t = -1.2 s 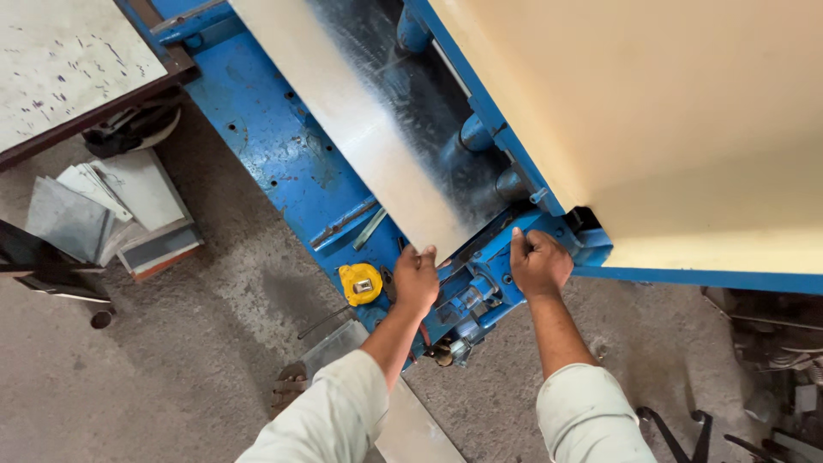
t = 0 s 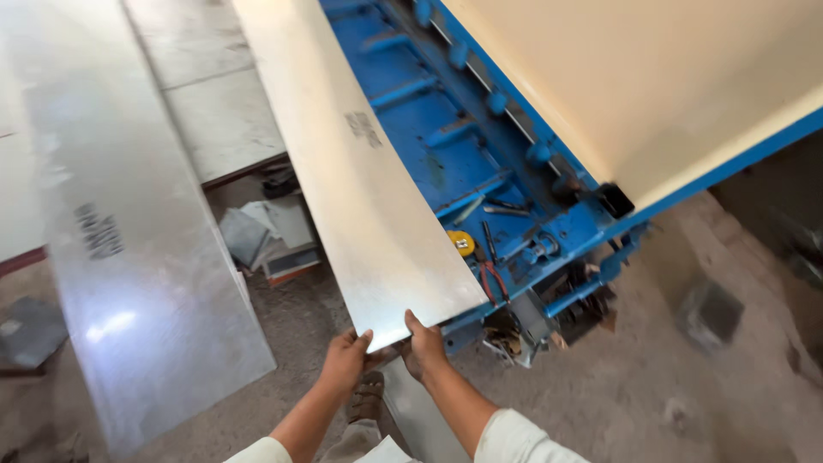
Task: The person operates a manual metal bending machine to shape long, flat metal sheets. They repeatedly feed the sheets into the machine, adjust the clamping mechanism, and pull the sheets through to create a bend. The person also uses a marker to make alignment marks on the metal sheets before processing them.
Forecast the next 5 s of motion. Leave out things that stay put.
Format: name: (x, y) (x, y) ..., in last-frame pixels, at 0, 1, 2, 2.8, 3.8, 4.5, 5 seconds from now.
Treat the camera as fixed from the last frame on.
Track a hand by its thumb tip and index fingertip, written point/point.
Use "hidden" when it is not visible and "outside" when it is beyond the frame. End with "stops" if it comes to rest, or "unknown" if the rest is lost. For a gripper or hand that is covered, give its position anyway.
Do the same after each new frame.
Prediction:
long galvanized metal sheet: (350, 161) outside outside outside outside (404, 328) (404, 328)
left hand: (368, 332)/(378, 330) outside outside outside outside outside outside
right hand: (407, 308)/(401, 307) outside outside outside outside outside outside

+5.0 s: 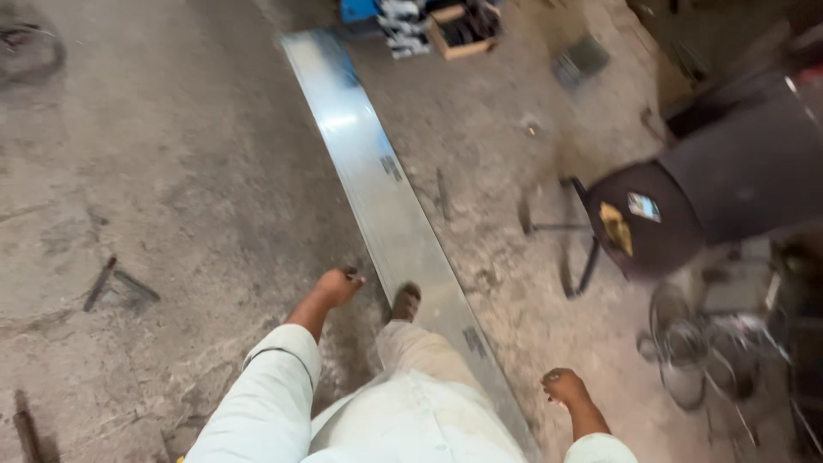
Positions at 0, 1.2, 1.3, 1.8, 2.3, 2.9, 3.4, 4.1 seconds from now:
left hand: (372, 274)/(358, 263) outside outside outside outside outside outside outside
right hand: (526, 371)/(526, 372) outside outside outside outside outside outside outside

